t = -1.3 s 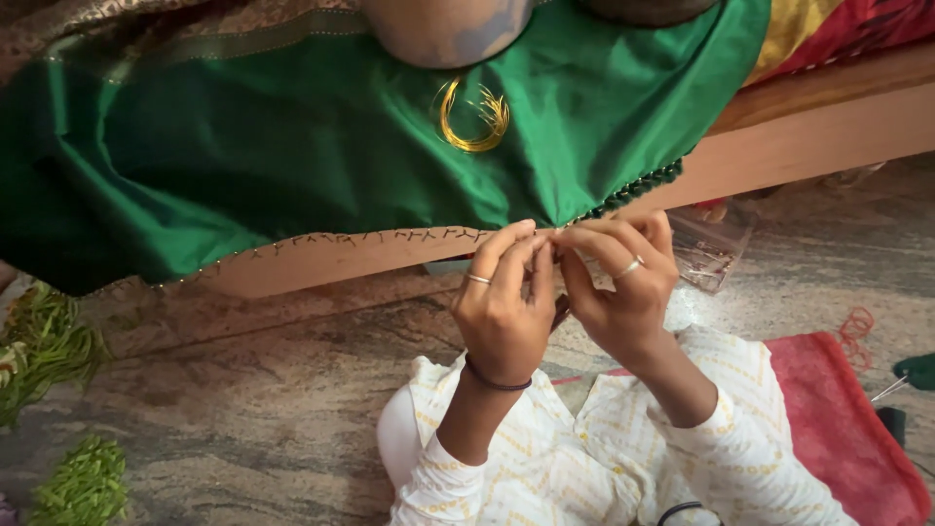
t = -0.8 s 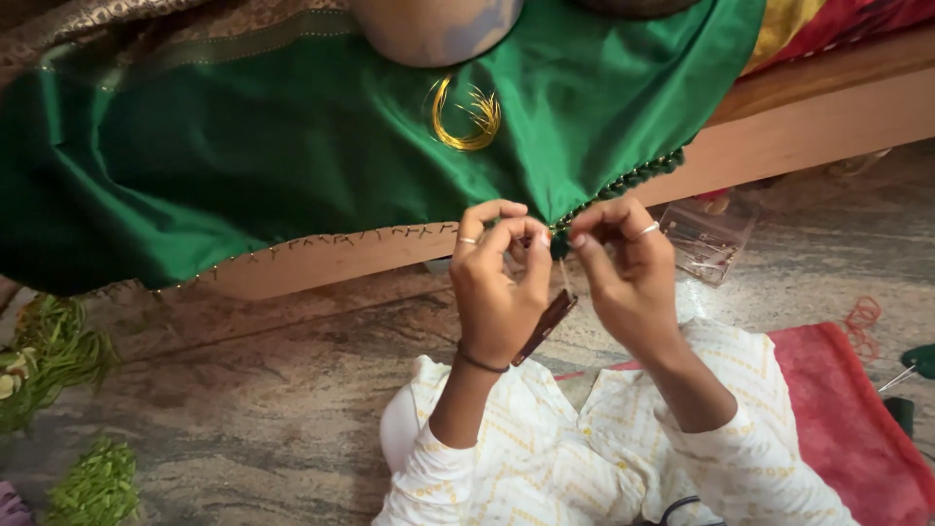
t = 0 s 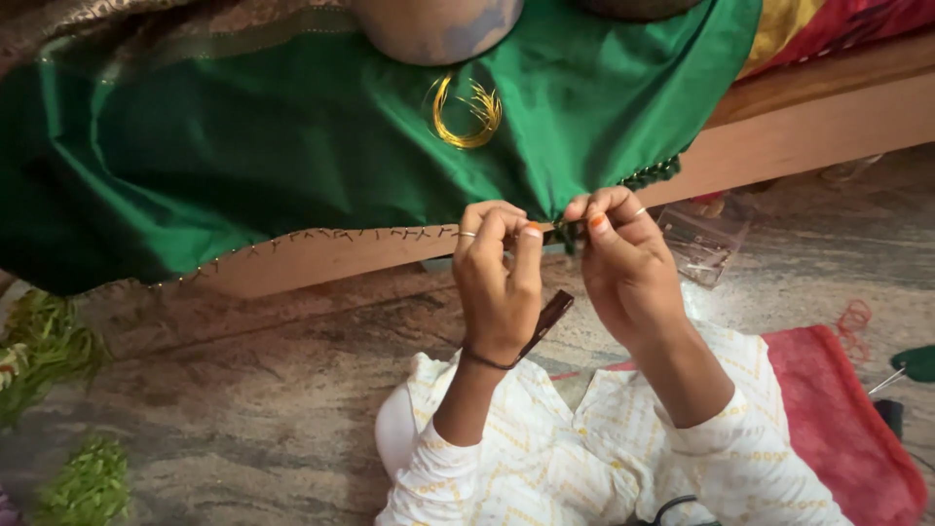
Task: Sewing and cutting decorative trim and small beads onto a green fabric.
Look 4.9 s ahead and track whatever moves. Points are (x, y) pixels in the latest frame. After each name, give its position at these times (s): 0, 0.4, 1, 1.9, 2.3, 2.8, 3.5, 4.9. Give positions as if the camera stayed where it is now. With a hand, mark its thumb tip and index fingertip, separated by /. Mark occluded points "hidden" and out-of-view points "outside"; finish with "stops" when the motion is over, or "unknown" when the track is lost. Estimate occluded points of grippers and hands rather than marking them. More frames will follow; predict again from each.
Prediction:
large black-handled scissors: (672, 513) (672, 513) outside outside outside (667, 367) (632, 371) (642, 333)
small green tassel with gold thread: (567, 234) (561, 237) (509, 248) (543, 255) (555, 261) (525, 263) (511, 255) hidden
left hand: (532, 226)/(531, 234) (545, 236)/(551, 265) (459, 234)/(492, 234) (574, 268)/(532, 267) (538, 250)/(534, 258) (492, 266)/(504, 271) (486, 267)/(498, 269) (501, 225)/(501, 214)
right hand: (597, 218)/(599, 212) (577, 212)/(574, 212) (537, 246)/(541, 242) outside outside (705, 430)/(716, 438) (702, 429)/(697, 438) (670, 383)/(681, 397)

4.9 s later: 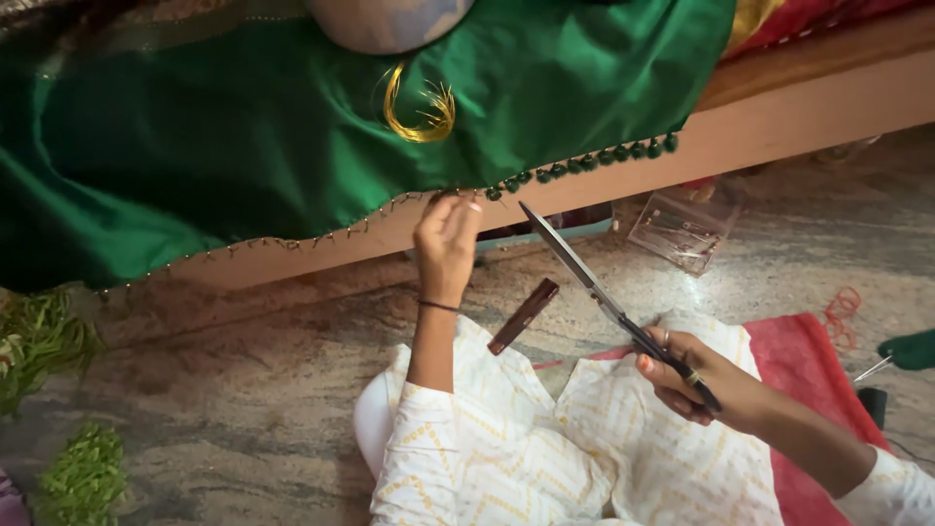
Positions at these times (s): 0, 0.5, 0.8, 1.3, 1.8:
large black-handled scissors: (614, 310) (639, 289) (650, 271) (645, 243) (637, 236)
left hand: (473, 203)/(473, 192) (497, 224)/(502, 210) (492, 259)/(501, 254) (485, 264)/(492, 261) (483, 266)/(490, 264)
right hand: (640, 359)/(652, 373) (655, 356)/(684, 343) (682, 331)/(705, 291) (736, 296)/(717, 250) (732, 290)/(714, 238)

